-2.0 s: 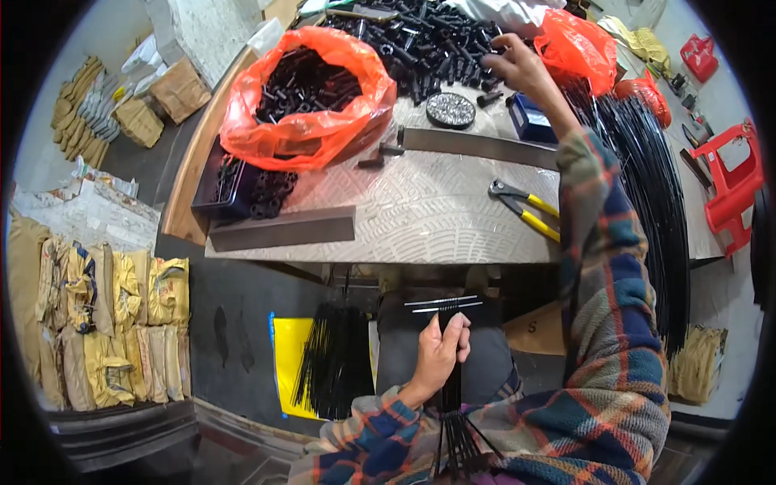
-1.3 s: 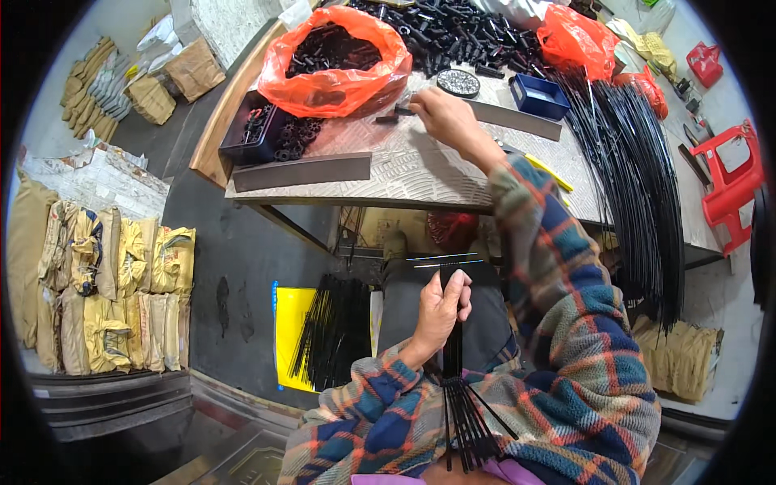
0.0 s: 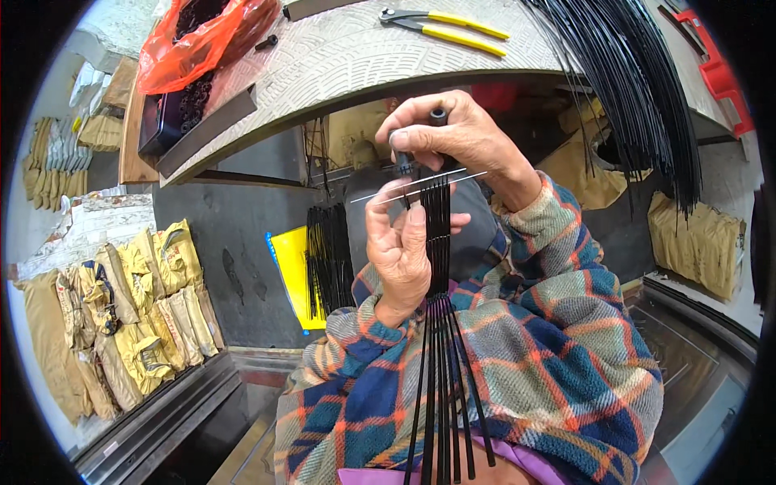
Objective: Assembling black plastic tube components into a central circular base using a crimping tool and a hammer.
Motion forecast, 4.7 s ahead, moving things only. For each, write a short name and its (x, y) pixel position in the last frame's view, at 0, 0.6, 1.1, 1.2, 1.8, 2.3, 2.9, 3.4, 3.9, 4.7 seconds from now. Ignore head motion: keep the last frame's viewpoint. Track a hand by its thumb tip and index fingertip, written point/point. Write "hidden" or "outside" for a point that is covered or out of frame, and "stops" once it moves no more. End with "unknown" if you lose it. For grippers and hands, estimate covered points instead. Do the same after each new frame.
bundle of black umbrella ribs threaded with wire: (438, 281) (437, 283) (436, 282) (437, 283) (430, 278) (430, 282) (433, 286) (437, 289) (441, 283) (420, 301)
long black plastic runner tube: (440, 126) (440, 134) (444, 137) (442, 135) (490, 176) (464, 191) (443, 202) (431, 217) (429, 212) (379, 132)
short black plastic notched tube: (404, 162) (399, 160) (404, 170) (403, 167) (382, 172) (371, 176) (368, 182) (356, 191) (357, 196) (404, 181)
left hand: (416, 209)/(406, 184) (420, 214)/(401, 184) (421, 206)/(406, 186) (423, 204)/(403, 179) (397, 198)/(381, 174) (391, 205)/(365, 184) (383, 214)/(364, 188) (365, 217)/(354, 193) (359, 221)/(360, 195) (397, 210)/(395, 187)
right hand: (395, 141)/(384, 138) (396, 147)/(376, 140) (406, 162)/(387, 159) (404, 162)/(388, 157) (455, 154)/(444, 146) (419, 189)/(406, 172) (402, 214)/(395, 203) (389, 223)/(390, 186) (388, 226)/(382, 215) (378, 158)/(346, 119)

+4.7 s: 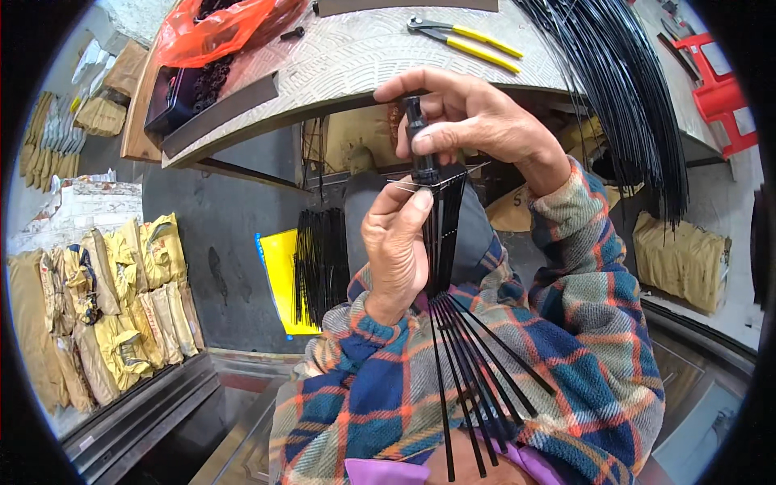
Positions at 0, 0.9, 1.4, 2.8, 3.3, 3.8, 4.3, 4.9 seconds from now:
bundle of black umbrella ribs threaded with wire: (438, 289) (436, 291) (433, 289) (456, 291) (353, 209) (345, 225) (349, 234) (354, 232)
long black plastic runner tube: (416, 121) (398, 127) (385, 135) (336, 153) (342, 126) (289, 162) (288, 172) (277, 178)
short black plastic notched tube: (426, 173) (407, 169) (396, 175) (360, 193) (369, 168) (321, 184) (320, 193) (317, 199)
left hand: (420, 200)/(419, 178) (410, 189)/(396, 164) (395, 196)/(393, 171) (360, 208)/(370, 174) (390, 193)/(337, 156) (322, 201)/(309, 182) (328, 206)/(313, 182) (309, 213)/(305, 196)
right hand: (416, 144)/(382, 107) (386, 143)/(389, 111) (409, 188)/(423, 67) (389, 207)/(376, 207) (382, 194)/(390, 179) (350, 199)/(352, 183) (338, 213)/(346, 194) (339, 216)/(335, 202)

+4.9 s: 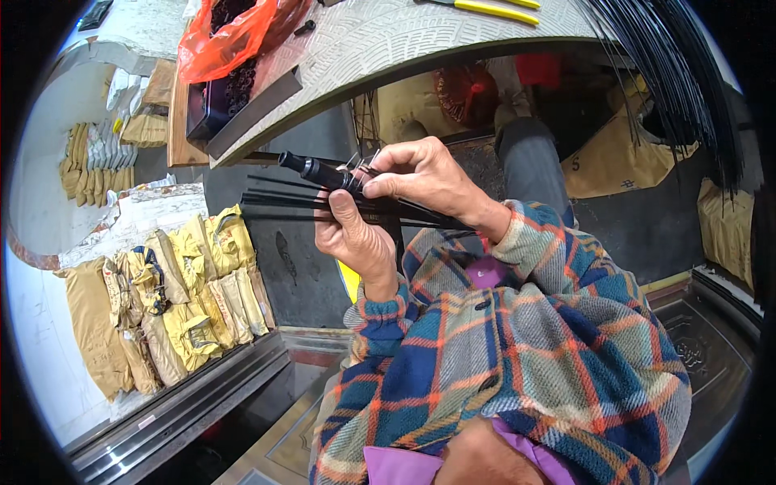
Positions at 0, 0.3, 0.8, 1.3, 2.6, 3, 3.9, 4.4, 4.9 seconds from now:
bundle of black umbrella ribs threaded with wire: (386, 209) (376, 208) (376, 219) (366, 226) (377, 206) (390, 236) (382, 224) (418, 271) (381, 212)
long black plastic runner tube: (303, 166) (305, 177) (301, 193) (309, 206) (399, 190) (415, 218) (412, 220) (450, 264) (404, 211)
short black plastic notched tube: (344, 181) (342, 187) (346, 201) (346, 211) hidden hidden hidden hidden hidden
yellow-handled pincers: (477, 4) (477, 4) (477, 4) (477, 4) outside (479, 128) (503, 177) (495, 167) (508, 179)
left hand: (336, 195)/(334, 178) (332, 200)/(344, 174) (324, 221)/(344, 184) (334, 236)/(361, 196) (440, 196)/(421, 191) (447, 203)/(432, 205) (450, 219)/(445, 212) (467, 268)/(464, 220) (446, 214)/(421, 199)
right hand: (369, 194)/(365, 181) (373, 208)/(374, 194) (374, 210)/(372, 198) (376, 230)/(384, 199) (486, 1)/(494, 5) (450, 204)/(450, 191) (526, 159)/(482, 132) (501, 125)/(497, 89) (506, 149)/(482, 138)

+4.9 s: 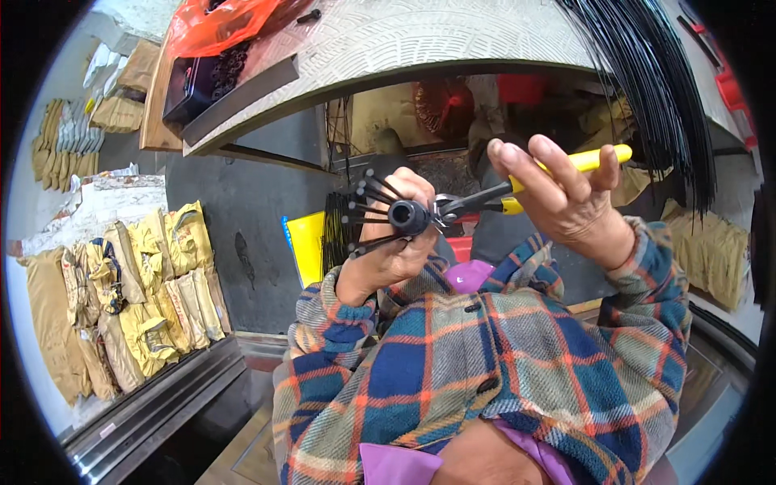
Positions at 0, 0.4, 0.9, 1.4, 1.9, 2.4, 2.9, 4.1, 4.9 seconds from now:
bundle of black umbrella ribs threaded with wire: (378, 216) (388, 218) (418, 276) (392, 261) (386, 261) (389, 249) (352, 254) (345, 251) (347, 278)
long black plastic runner tube: (404, 216) (415, 214) (452, 260) (424, 248) (417, 243) (411, 224) (350, 236) (331, 236) (359, 267)
short black plastic notched tube: hidden hidden hidden hidden hidden hidden (386, 231) (368, 231) (389, 254)
yellow-handled pincers: (509, 192) (500, 215) (528, 264) (519, 256) (503, 229) (490, 211) (418, 155) (460, 191) (488, 255)
left hand: (445, 222)/(424, 205) (446, 217)/(435, 208) (473, 300)/(493, 233) (465, 290)/(470, 226) (463, 279)/(457, 212) (466, 247)/(440, 191) (423, 222)/(374, 165) (409, 223)/(356, 157) (419, 292)/(424, 213)
right hand: (510, 162)/(492, 150) (510, 185)/(501, 175) (570, 303)/(531, 259) (557, 287)/(522, 230) (543, 251)/(525, 219) (517, 221)/(507, 200) (416, 246)/(414, 188) (469, 169)/(439, 152) (518, 277)/(471, 226)

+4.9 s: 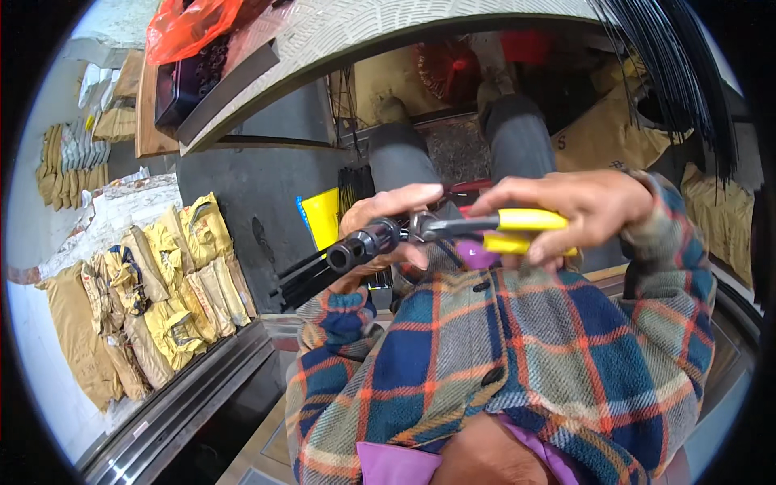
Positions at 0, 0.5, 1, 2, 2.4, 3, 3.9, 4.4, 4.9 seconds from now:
bundle of black umbrella ribs threaded with wire: (339, 264) (334, 237) (326, 207) (312, 217) (323, 174) (328, 186) (340, 234) (380, 271) (373, 287)
long black plastic runner tube: (352, 252) (329, 212) (343, 151) (302, 173) (296, 165) (344, 159) (366, 172) (422, 215) (416, 228)
short black plastic notched tube: (384, 235) (366, 208) (375, 190) (333, 188) hidden hidden hidden hidden hidden
yellow-handled pincers: (492, 232) (462, 166) (481, 196) (444, 172) outside outside (461, 93) (521, 149) (522, 161)
left hand: (418, 275)/(420, 187) (407, 226)/(394, 169) (320, 210)/(411, 153) (310, 218)/(366, 168) (306, 187)/(344, 126) (330, 174)/(380, 135) (359, 234)/(412, 169) (427, 279)/(443, 193) (428, 288)/(438, 209)
right hand: (529, 256)/(474, 198) (512, 166)/(486, 145) (519, 226)/(520, 236) (471, 197)/(428, 155) (404, 39)/(414, 29) outside (410, 193)/(409, 178) (454, 222)/(458, 208) (452, 232)/(450, 213)

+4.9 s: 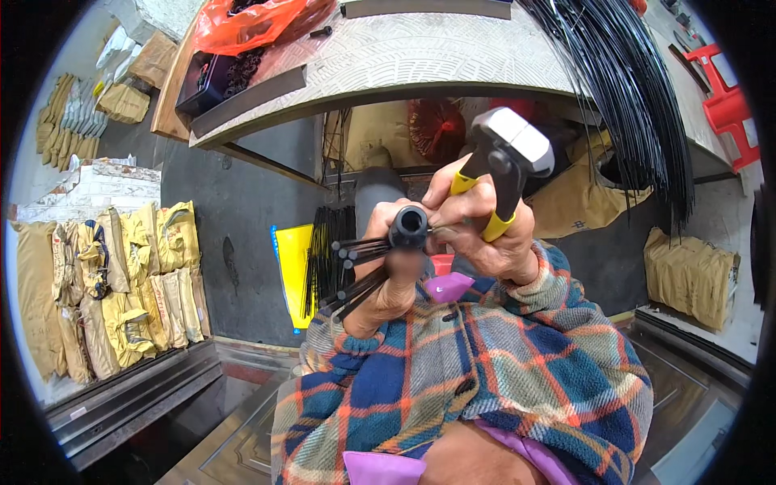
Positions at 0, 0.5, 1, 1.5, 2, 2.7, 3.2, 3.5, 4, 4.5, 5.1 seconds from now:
bundle of black umbrella ribs threaded with wire: (370, 267) (369, 260) (366, 260) (366, 262) (348, 234) (344, 230) (344, 236) (345, 241) (349, 210) (324, 183) (419, 204)
long black plastic runner tube: (410, 224) (400, 216) (401, 214) (398, 225) (370, 196) (363, 191) (360, 195) (359, 209) (352, 174) (203, 192) hidden
short black plastic notched tube: hidden hidden hidden hidden (389, 214) (376, 211) (376, 217) (378, 227) (367, 192) (237, 189) hidden
yellow-handled pincers: (490, 184) (486, 202) (486, 194) (483, 166) (453, 161) (448, 181) (443, 204) (466, 215) (450, 149) (474, 34) (474, 34)
left hand: (417, 262)/(425, 218) (409, 258)/(423, 211) (397, 254)/(419, 209) (409, 256)/(426, 210) (376, 232)/(402, 188) (368, 225)/(399, 188) (364, 230)/(395, 186) (357, 241)/(401, 207) (365, 202)/(390, 177) (219, 207)/(246, 183) (420, 197)/(409, 163)
right hand: (435, 233)/(436, 216) (438, 226)/(438, 211) (427, 233)/(429, 216) (437, 226)/(434, 215) (411, 218)/(408, 203) (491, 176)/(463, 142) (481, 213)/(465, 197) (505, 249)/(482, 233) (473, 175)/(465, 149) (415, 235)/(404, 218) (402, 226)/(395, 207)

